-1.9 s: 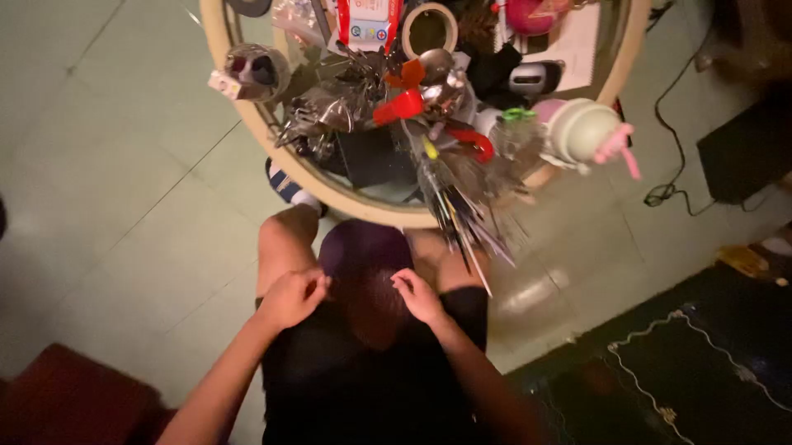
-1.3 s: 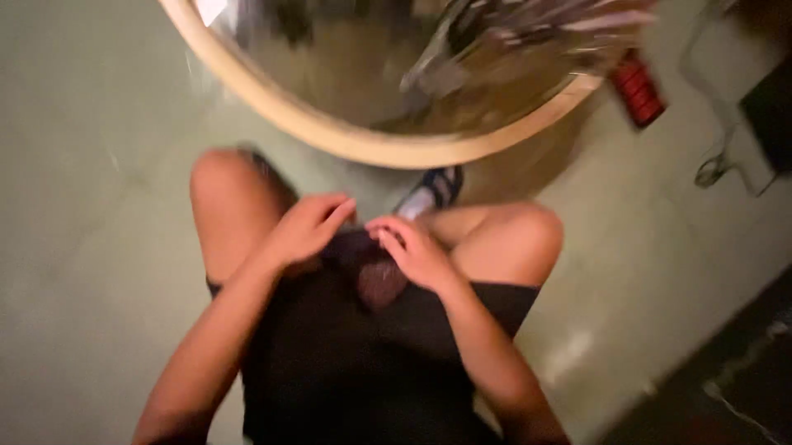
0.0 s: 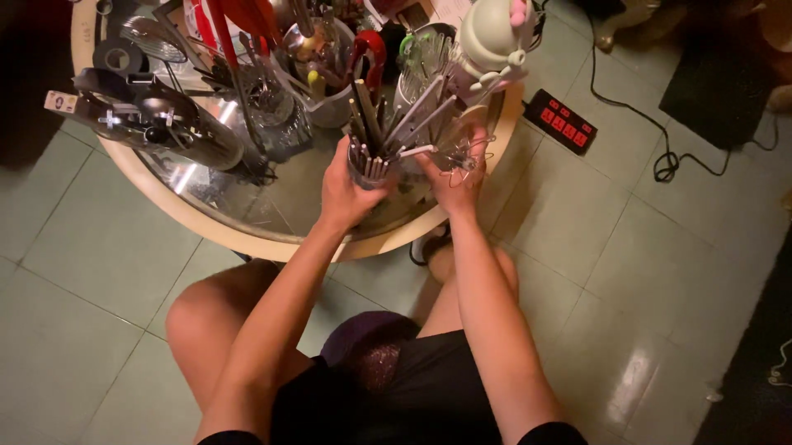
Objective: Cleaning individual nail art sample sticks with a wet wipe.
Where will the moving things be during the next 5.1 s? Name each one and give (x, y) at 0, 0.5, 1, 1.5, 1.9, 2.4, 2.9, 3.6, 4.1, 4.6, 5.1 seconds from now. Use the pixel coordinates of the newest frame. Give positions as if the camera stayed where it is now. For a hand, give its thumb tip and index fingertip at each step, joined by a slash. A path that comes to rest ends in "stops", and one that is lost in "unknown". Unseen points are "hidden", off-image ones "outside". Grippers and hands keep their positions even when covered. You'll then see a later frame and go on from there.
clear cup of long black and lilac sticks: (374, 155) (387, 138) (425, 136) (432, 144) (432, 144) (438, 158) (437, 165) (440, 176) (417, 153) (395, 125) (409, 79)
white cup of clear nail sample sticks: (424, 64) (424, 64) (424, 64) (424, 64) (438, 73) (442, 90) (426, 104) (376, 151) (337, 205) stops
clear cup with whisk and utensils: (460, 138) (477, 133) (489, 126) stops
left hand: (396, 176)/(367, 136) (407, 160)/(367, 112) (445, 155)/(400, 119) (393, 131)/(392, 101) (427, 127)/(404, 66) (443, 123)/(437, 86) (430, 136)/(416, 94) (387, 180)/(371, 131) (356, 230)/(335, 182) (353, 229)/(329, 182) (353, 229)/(335, 184)
right hand: (416, 154)/(462, 121) (440, 154)/(483, 124) (459, 150)/(492, 124) (435, 198)/(500, 163) (406, 191)/(473, 159) (406, 185)/(475, 162) (406, 193)/(471, 171) (408, 201)/(460, 173) (392, 167)/(448, 141) (381, 148)/(426, 126) (396, 103)/(427, 93)

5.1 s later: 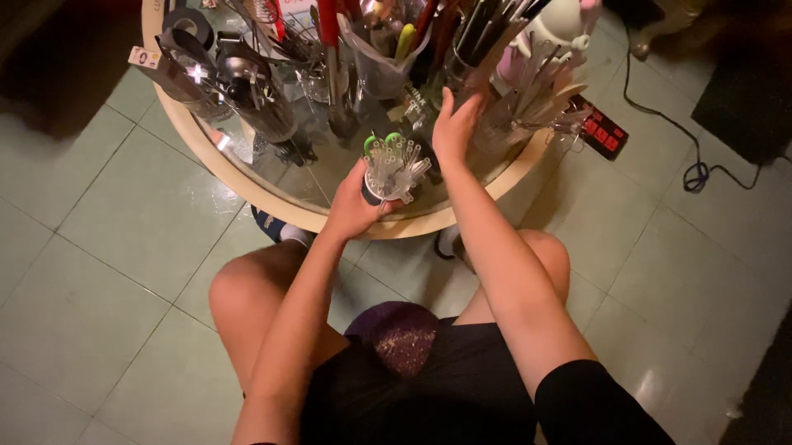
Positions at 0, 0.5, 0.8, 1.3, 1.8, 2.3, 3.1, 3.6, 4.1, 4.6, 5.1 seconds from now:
white cup of clear nail sample sticks: (390, 173) (393, 172) (402, 166) (440, 166) (432, 166) stops
red and white wet wipe pack: (295, 12) (295, 12) (295, 12) (295, 12) (295, 12) (295, 12) (295, 12) (295, 12) (295, 12) (295, 12) outside
purple speckled stool: (396, 337) (396, 337) (396, 337) (396, 337) (396, 337) (396, 337) (379, 347) (373, 302) (388, 308) (376, 308) (376, 308)
left hand: (401, 202)/(387, 156) (405, 199)/(388, 159) (419, 197)/(401, 155) (440, 195)/(422, 149) (420, 297)/(415, 289) (395, 384)/(417, 366) (376, 379)/(380, 322) (370, 335)/(366, 300) (385, 328)/(387, 291) (188, 87)/(200, 102) outside
right hand: (447, 88)/(477, 80) (437, 139)/(471, 124) (506, 152)/(554, 141) (507, 141)/(558, 124) (450, 229)/(451, 221) (332, 263)/(330, 263) (399, 372)/(383, 316) (376, 335)/(377, 300) (364, 304)/(359, 275) (352, 291)/(339, 289) (336, 221)/(321, 216)

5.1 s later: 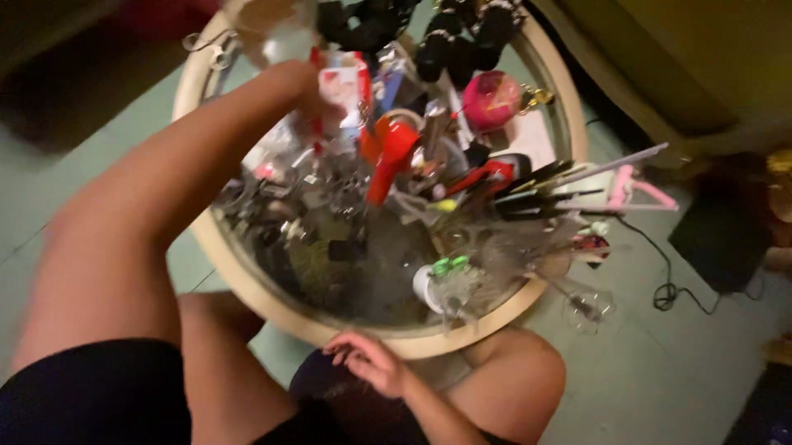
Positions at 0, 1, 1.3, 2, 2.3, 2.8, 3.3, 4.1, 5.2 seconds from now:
red and white wet wipe pack: (340, 93) (231, 77) (207, 305) (353, 326) (336, 331) (343, 339) (345, 333) (346, 335) (338, 333)
white wet wipe: hidden hidden hidden hidden hidden hidden (355, 366) (361, 370) (380, 368)
left hand: (343, 119)/(318, 99) (165, 36)/(192, 64) (167, 352)/(179, 324) (347, 348)/(353, 337) (308, 337)/(318, 309) (323, 340)/(319, 311) (326, 338)/(320, 308) (326, 333)/(324, 309) (334, 357)/(315, 320)
right hand: (351, 362)/(334, 349) (344, 378)/(334, 352) (351, 386)/(341, 351) (357, 360)/(372, 326) (397, 331)/(389, 314) (353, 358)/(356, 354) (360, 355)/(357, 342) (369, 372)/(375, 370) (364, 362)/(371, 335)

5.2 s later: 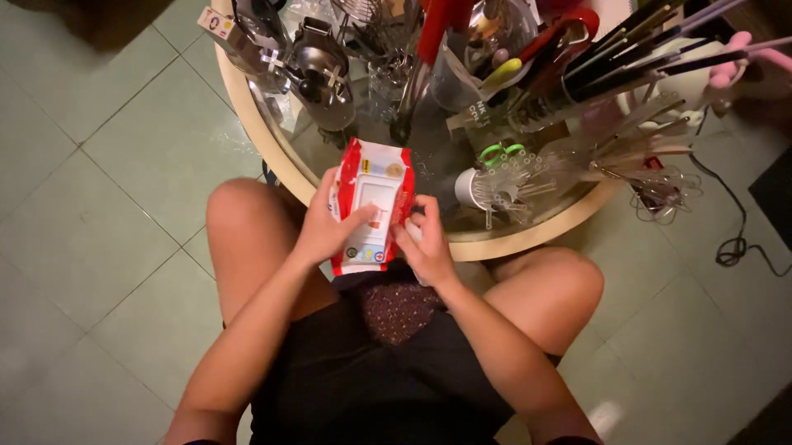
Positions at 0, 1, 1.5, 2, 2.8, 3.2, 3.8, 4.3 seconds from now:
red and white wet wipe pack: (372, 206) hidden hidden outside outside outside outside hidden
white wet wipe: (415, 235) (382, 242) (376, 249) (389, 228) (445, 265) (449, 253) (412, 231) (399, 248)
right hand: (399, 227)/(409, 201) (381, 223)/(379, 209) (370, 237)/(366, 227) (396, 203)/(375, 202) (470, 248)/(455, 238) (472, 240)/(460, 227) (437, 206)/(410, 206) (409, 233)/(401, 234)

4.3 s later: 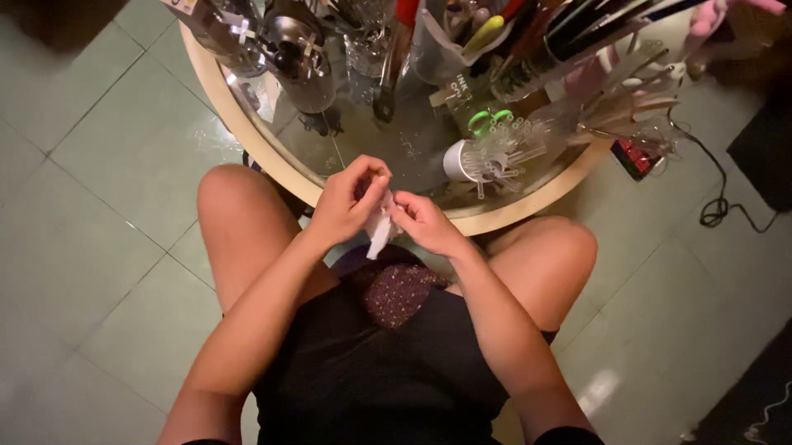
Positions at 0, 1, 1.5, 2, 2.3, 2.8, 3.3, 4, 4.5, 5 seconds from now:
white wet wipe: (380, 225) (421, 208) (418, 208) (399, 209) (388, 206) (384, 206) (389, 202) (405, 214) (395, 235) (395, 232)
clear nail sample stick: (384, 195) (365, 205) (392, 208) (361, 195) (345, 184) (355, 184) (344, 179) (397, 205) (371, 209) (369, 201)
left hand: (382, 181)/(382, 175) (336, 174)/(339, 170) (388, 212)/(384, 211) (363, 189)/(363, 193) (353, 177)/(354, 179) (366, 181)/(367, 186) (350, 172)/(351, 179) (390, 195)/(414, 198) (361, 179)/(386, 177) (338, 172)/(359, 164)
right hand: (389, 210)/(383, 212) (433, 210)/(417, 202) (451, 212)/(426, 191) (426, 220)/(423, 202) (420, 237)/(422, 217) (409, 224)/(409, 216) (419, 219)/(427, 218) (419, 222)/(399, 207) (401, 227)/(390, 227) (402, 227)/(392, 220)

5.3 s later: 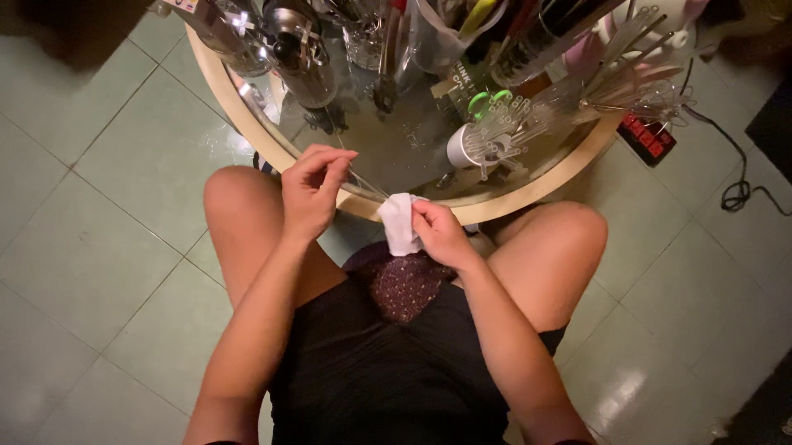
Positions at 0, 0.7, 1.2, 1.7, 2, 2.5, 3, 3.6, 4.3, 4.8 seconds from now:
clear nail sample stick: (366, 184) (375, 189) (378, 197) (386, 200) (375, 191) (370, 183) (374, 186) (375, 191) (376, 192) (386, 198)
left hand: (344, 161)/(353, 155) (366, 177)/(369, 169) (378, 190)/(381, 182) (391, 203)/(392, 193) (369, 176)/(367, 171) (352, 164)/(357, 153) (354, 168)/(357, 154) (367, 179)/(367, 167) (367, 178)/(374, 168) (389, 198)/(389, 191)

